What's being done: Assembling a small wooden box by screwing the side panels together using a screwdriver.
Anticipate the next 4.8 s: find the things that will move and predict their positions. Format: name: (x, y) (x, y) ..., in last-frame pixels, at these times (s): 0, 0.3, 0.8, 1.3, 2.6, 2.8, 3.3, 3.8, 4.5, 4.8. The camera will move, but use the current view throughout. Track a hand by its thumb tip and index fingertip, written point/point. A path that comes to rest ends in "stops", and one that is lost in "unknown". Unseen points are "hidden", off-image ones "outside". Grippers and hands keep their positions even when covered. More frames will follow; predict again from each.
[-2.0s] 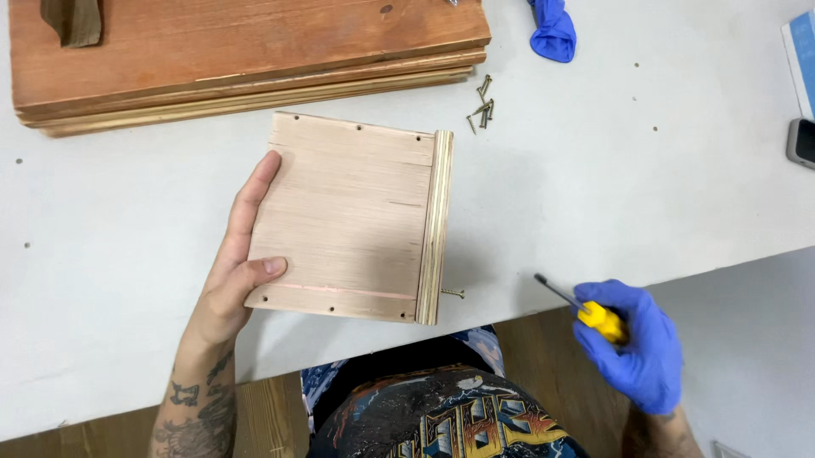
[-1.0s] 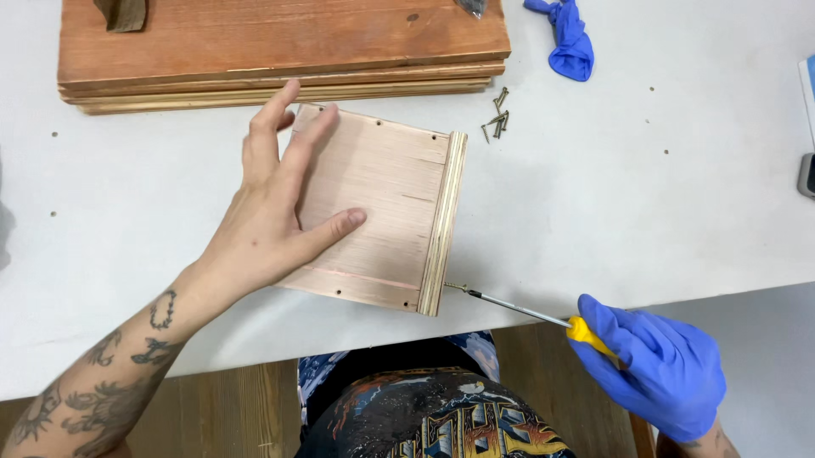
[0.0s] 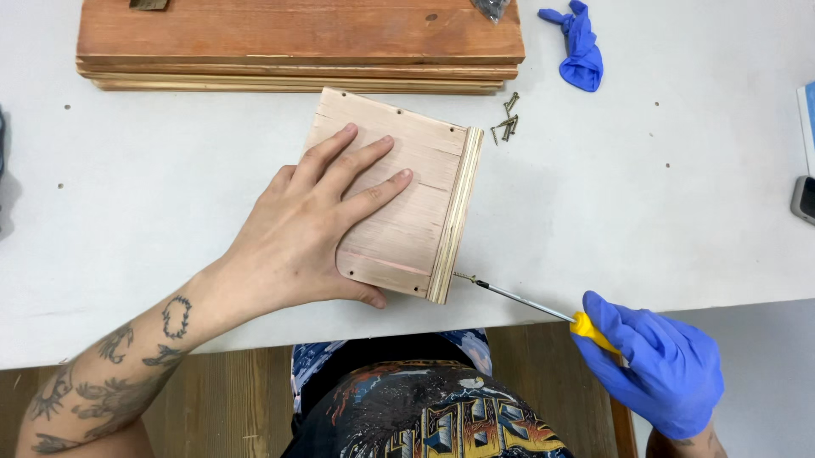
small plywood box: (385, 196) (385, 197) (380, 196) (366, 198) (369, 188) stops
yellow-handled screwdriver: (567, 318) (568, 318) (561, 309) (545, 299) (543, 293) (534, 288) (540, 287) (534, 297) (541, 302) (543, 299)
brass screw: (465, 276) (465, 275) (457, 271) (445, 265) (441, 255) (439, 254) (438, 254) (437, 258) (442, 265) (442, 263)
left hand: (378, 313)/(407, 174) (380, 309)/(406, 174) (420, 208)/(421, 141) (425, 194)/(386, 105) (368, 200)/(302, 93) (367, 202)/(306, 95) (350, 196)/(308, 94) (350, 211)/(304, 94) (358, 217)/(309, 93) (353, 211)/(309, 93)
right hand: (582, 323)/(594, 296) (584, 321)/(595, 298) (577, 312)/(583, 293) (557, 308)/(565, 279) (559, 300)/(563, 275) (550, 305)/(554, 290) (563, 294)/(568, 262) (537, 304)/(538, 322) (552, 304)/(543, 320) (580, 318)/(556, 300)

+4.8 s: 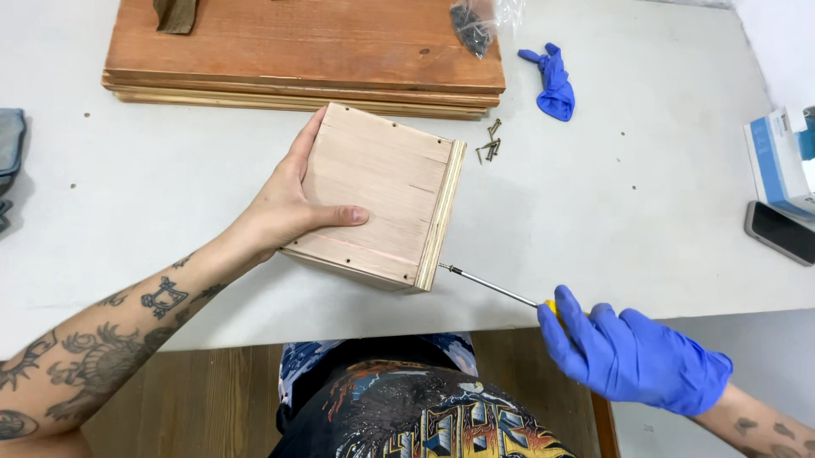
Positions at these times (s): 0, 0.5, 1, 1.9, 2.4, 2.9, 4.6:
right hand: (572, 324)/(550, 305) (557, 322)/(546, 310) (573, 313)/(549, 297) (565, 333)/(547, 311) (571, 316)/(560, 302) (578, 320)/(555, 303) (558, 337)/(544, 303)

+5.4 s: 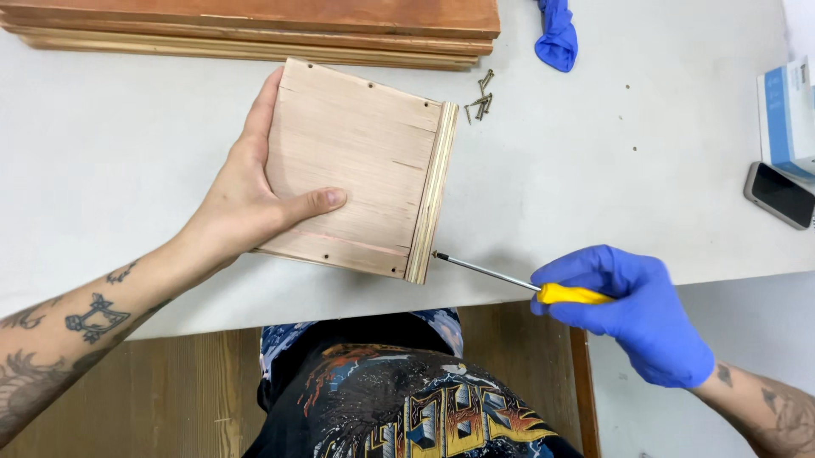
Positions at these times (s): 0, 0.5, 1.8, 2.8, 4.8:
small plywood box: (357, 172) (348, 174) (350, 176) (349, 179) (325, 183)
yellow-handled screwdriver: (531, 286) (530, 288) (522, 279) (513, 292) (536, 99)
brass screw: (434, 253) (428, 255) (432, 258) (430, 265) (413, 292)
left hand: (340, 194)/(278, 69) (332, 196)/(275, 70) (334, 197)/(273, 68) (333, 202)/(274, 74) (336, 100)/(306, 14)
right hand: (551, 307)/(546, 278) (557, 299)/(548, 272) (540, 306)/(537, 283) (559, 302)/(534, 292) (475, 131)/(494, 128)

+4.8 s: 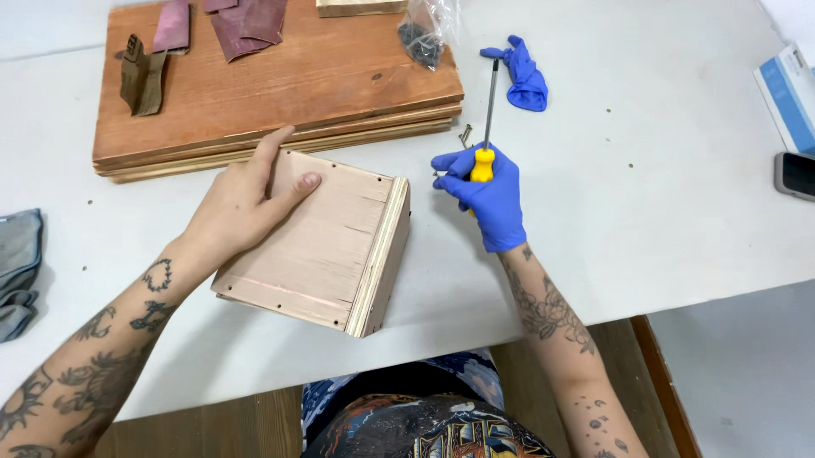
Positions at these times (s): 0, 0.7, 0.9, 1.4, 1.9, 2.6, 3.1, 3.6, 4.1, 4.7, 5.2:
small plywood box: (318, 242) (323, 247) (323, 249) (321, 248) (320, 247) (325, 247) (325, 249) (331, 244) (332, 247) (341, 250) (340, 248)
yellow-handled screwdriver: (485, 146) (495, 196) (486, 210) (472, 236) (473, 234) (469, 217) (494, 199) (512, 259) (508, 256) (501, 259) (524, 249)
brass screw: (437, 176) (437, 198) (426, 206) (413, 213) (412, 213) (413, 211) (414, 213) (414, 213) (418, 213) (421, 214) (430, 212)
left hand: (313, 180)/(292, 128) (312, 179)/(303, 149) (313, 179)/(305, 151) (311, 179)/(303, 151) (312, 179)/(303, 153) (310, 187)/(305, 160) (312, 187)/(306, 161) (360, 166)/(347, 170) (361, 168)/(342, 167) (362, 177)/(353, 177) (361, 176)/(360, 177)
right hand: (442, 182)/(456, 176) (426, 199)/(451, 208) (422, 209)/(448, 221) (408, 218)/(432, 220) (418, 226)/(440, 214) (422, 211)/(437, 191) (464, 209)/(470, 186) (531, 266)/(529, 242) (527, 263)/(523, 238) (511, 264)/(509, 261) (562, 273)/(545, 251)

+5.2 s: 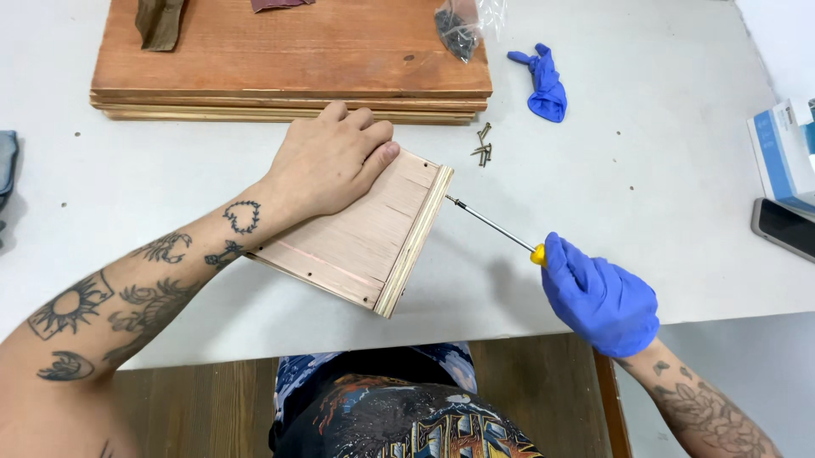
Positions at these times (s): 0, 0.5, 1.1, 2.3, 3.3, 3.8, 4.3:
left hand: (386, 150)/(380, 152) (386, 148)/(382, 152) (381, 147)/(380, 152) (397, 148)/(387, 149) (384, 170)/(373, 151) (395, 171)/(372, 156) (407, 169)/(372, 143)
right hand: (563, 277)/(552, 254) (546, 282)/(543, 243) (542, 276)/(541, 239) (541, 279)/(526, 254) (550, 272)/(540, 242) (547, 259)/(538, 243) (535, 256)/(520, 249)

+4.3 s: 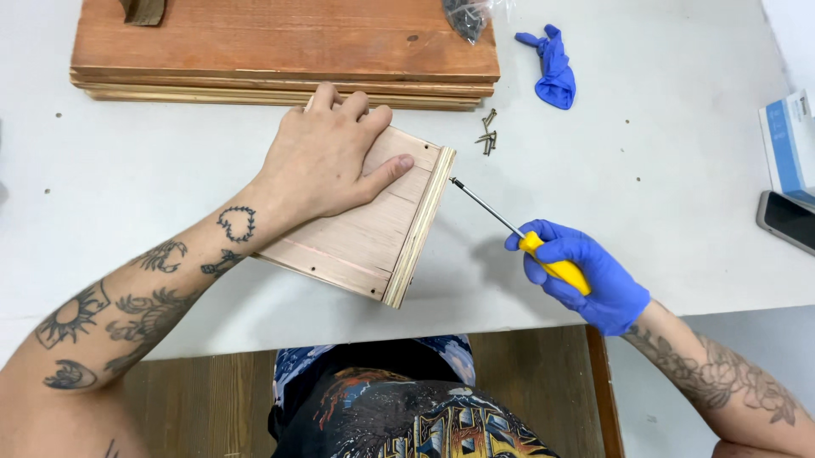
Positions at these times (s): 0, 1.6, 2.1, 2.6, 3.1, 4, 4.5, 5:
yellow-handled screwdriver: (522, 237) (545, 241) (539, 246) (541, 246) (537, 246) (543, 238) (543, 236) (537, 235)
brass screw: (452, 179) (464, 194) (466, 194) (463, 196) (459, 197) (466, 189) stops
left hand: (411, 163)/(373, 134) (425, 175)/(385, 143) (426, 177)/(394, 137) (384, 183)/(375, 154) (379, 181)/(357, 154) (376, 182)/(362, 156) (373, 183)/(355, 158) (373, 185)/(361, 166)
right hand: (540, 254)/(524, 246) (568, 238)/(567, 224) (548, 268)/(539, 263) (549, 255)/(563, 239) (554, 265)/(558, 242) (563, 241)/(563, 228) (557, 254)/(563, 225) (554, 247)/(555, 238)

